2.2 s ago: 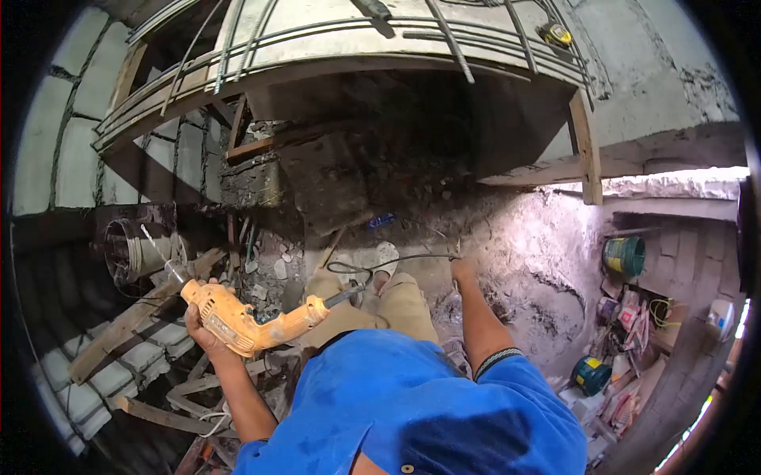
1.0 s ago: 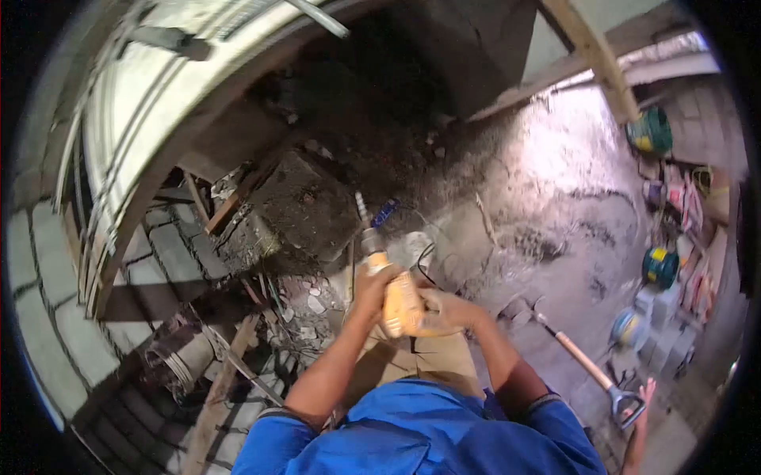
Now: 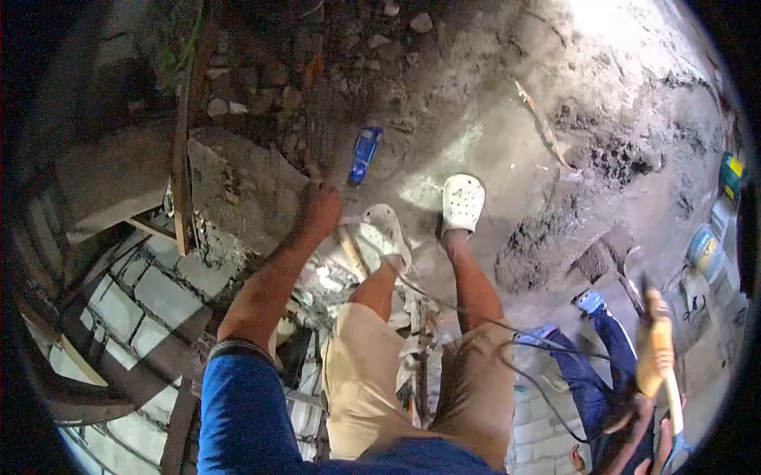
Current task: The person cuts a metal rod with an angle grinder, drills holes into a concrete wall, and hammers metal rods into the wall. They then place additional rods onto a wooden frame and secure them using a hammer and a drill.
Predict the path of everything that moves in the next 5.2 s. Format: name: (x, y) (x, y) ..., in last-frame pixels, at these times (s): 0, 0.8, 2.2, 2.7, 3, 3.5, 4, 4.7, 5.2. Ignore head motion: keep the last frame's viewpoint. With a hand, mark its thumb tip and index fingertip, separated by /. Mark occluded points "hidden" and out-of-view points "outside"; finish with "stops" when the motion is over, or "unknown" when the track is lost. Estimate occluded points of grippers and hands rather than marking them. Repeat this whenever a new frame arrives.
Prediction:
black power cord with plug: (458, 309) hidden hidden outside outside outside (278, 446) outside outside
white extension socket: hidden hidden (367, 473) (367, 473) (367, 473) (367, 473) (367, 473) (381, 466) outside
left hand: (330, 212)/(327, 209) outside unknown

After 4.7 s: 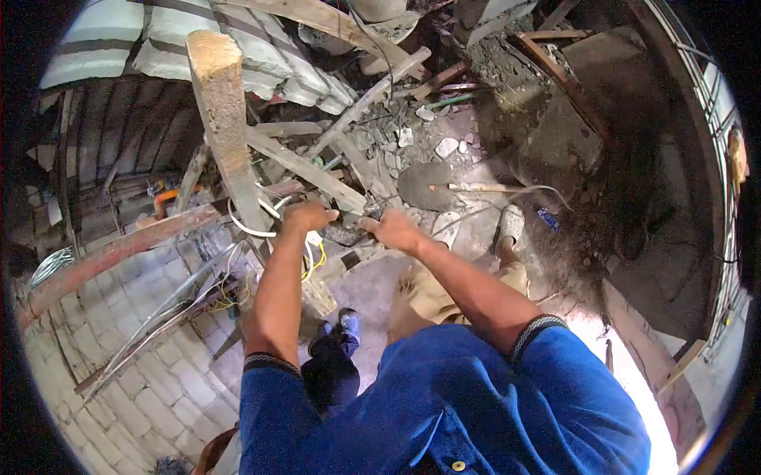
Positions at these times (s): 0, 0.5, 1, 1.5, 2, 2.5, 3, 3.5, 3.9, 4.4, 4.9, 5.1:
black power cord with plug: (476, 211) (464, 218) (466, 196) (427, 190) (485, 189) hidden hidden hidden hidden hidden hidden hidden
white extension socket: (312, 235) (327, 214) (298, 180) (318, 191) (318, 198) (312, 211) (298, 207) (298, 207) (298, 207) (298, 207) (298, 207) hidden
left hand: (334, 216)/(319, 208) (347, 190)/(335, 188) (305, 140)/(305, 151) (330, 168)/(325, 181) (322, 161)/(315, 177) (329, 184)/(314, 172) (464, 216)/(452, 192) (543, 195)/(525, 171) (574, 160)/(552, 136) unknown
right hand: (361, 225)/(370, 223) (341, 220)/(353, 211) (401, 247)/(405, 237) (335, 205)/(349, 202) (330, 204)/(337, 206) (443, 195)/(455, 172) unknown

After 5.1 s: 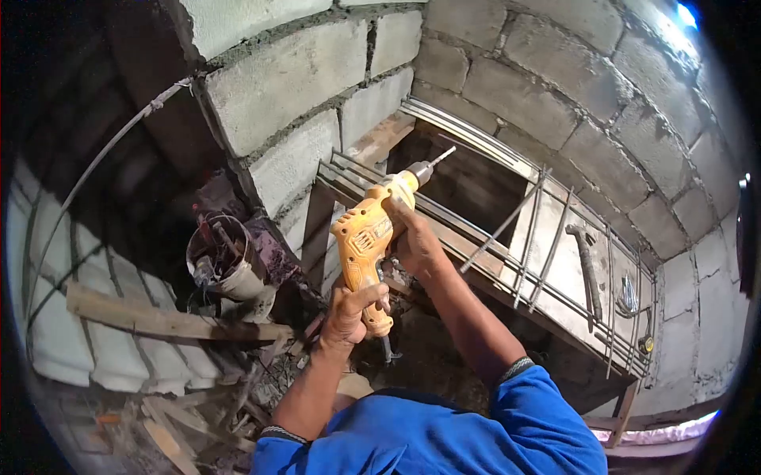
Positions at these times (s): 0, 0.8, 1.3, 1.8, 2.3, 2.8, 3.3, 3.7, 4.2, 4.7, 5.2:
yellow electric drill: (366, 232) (363, 142) (385, 126) (390, 125) (391, 122) (389, 126) (390, 126) (389, 123) (391, 121) (391, 120) (394, 112)
left hand: (382, 290)/(382, 278) (374, 151)/(374, 151) (399, 130)/(398, 132) (406, 128)/(404, 130) (409, 126)/(405, 127) (405, 127)/(404, 130) (407, 125)/(407, 129) (406, 124)/(404, 127) (408, 124)/(407, 127) stops
right hand: (394, 199)/(376, 206) (372, 120)/(372, 133) (389, 108)/(392, 120) (394, 108)/(394, 119) stops

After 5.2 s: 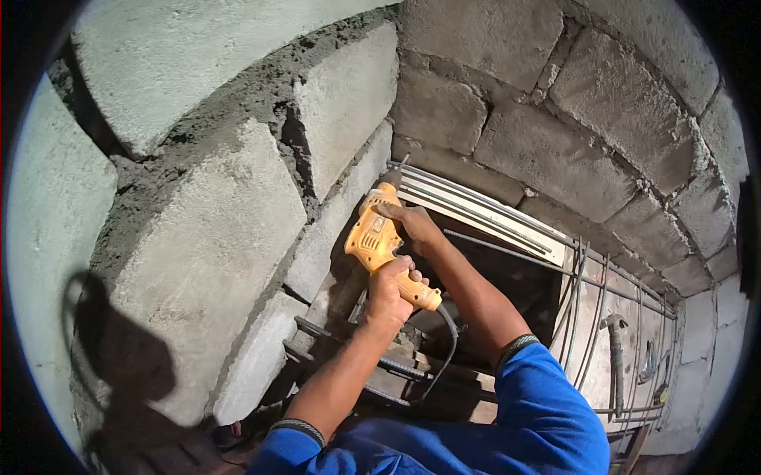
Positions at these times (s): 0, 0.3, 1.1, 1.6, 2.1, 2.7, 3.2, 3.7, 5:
yellow electric drill: (375, 233) (378, 234) (379, 232) (380, 232) (379, 231) (380, 231) (380, 229) (378, 228) (386, 277)
left hand: (408, 260)/(404, 260) (412, 258)/(410, 259) (414, 257)/(412, 259) (415, 259)/(411, 258) (414, 256)/(411, 256) (416, 253)/(413, 255) (416, 253)/(412, 254) (413, 250)/(411, 252) (418, 318)/(415, 308)

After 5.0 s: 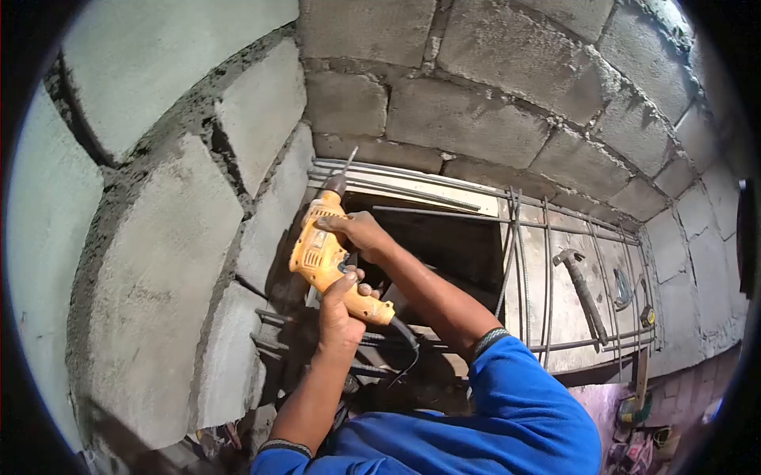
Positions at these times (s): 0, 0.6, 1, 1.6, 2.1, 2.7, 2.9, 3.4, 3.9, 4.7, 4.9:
yellow electric drill: (320, 249) (306, 241) (421, 294) (563, 339) (568, 318) (565, 309) (569, 317) stops
short steel rebar rod: (510, 255) (510, 255) (510, 255) (510, 255) (511, 290) (417, 285) (353, 296) (296, 263) (292, 267) (289, 258) (289, 258)
left hand: (353, 276)/(350, 271) (338, 261)/(337, 256) (415, 366)/(407, 348) (493, 333)/(480, 309) (518, 284)/(518, 290) (420, 296)/(423, 300) (357, 305)/(362, 308) (303, 263)/(301, 271) (296, 257)/(296, 259) (537, 327)/(533, 294) (586, 321)/(576, 286)
right hand: (320, 224)/(327, 233) (306, 216)/(312, 224) (443, 262)/(432, 253) (582, 325)/(576, 319) (578, 301)/(572, 303) (584, 289)/(579, 294) (591, 297)/(595, 300) (587, 302)/(593, 301) stops

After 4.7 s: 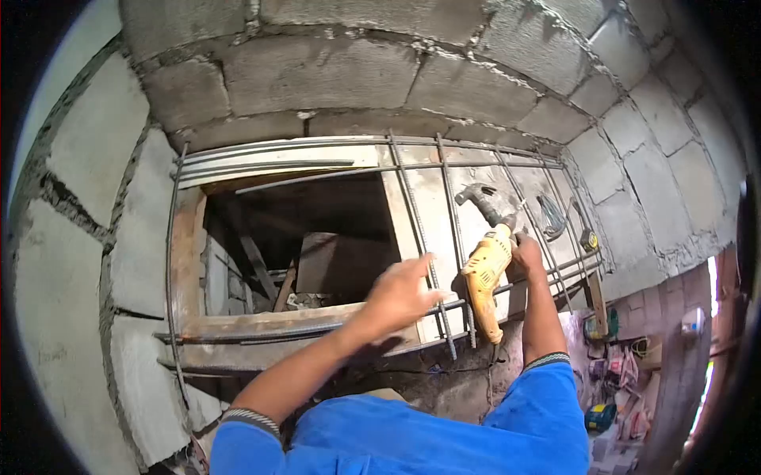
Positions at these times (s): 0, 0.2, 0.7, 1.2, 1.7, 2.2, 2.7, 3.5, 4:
short steel rebar rod: (170, 273) (170, 273) (170, 273) (170, 273) (174, 288) (176, 273) (181, 272) (180, 265) (184, 264)
claw hammer: (493, 216) (499, 216) (541, 220) (593, 258) (458, 429) outside outside (258, 455) outside
left hand: (436, 289)/(423, 249) (506, 266)/(485, 227) (505, 255)/(480, 228) (424, 269)/(412, 240) (176, 346)/(164, 336) (169, 322)/(169, 319) (171, 314)/(171, 311) (160, 302)/(161, 298) (167, 298)/(166, 293)
right hand: (508, 241)/(516, 239) (507, 241)/(514, 241) (541, 246)/(550, 251) (591, 266)/(580, 275) (518, 287)/(497, 289) (420, 379)/(421, 366) (409, 380)/(401, 373) (324, 391)/(328, 371) (272, 461)/(265, 436)

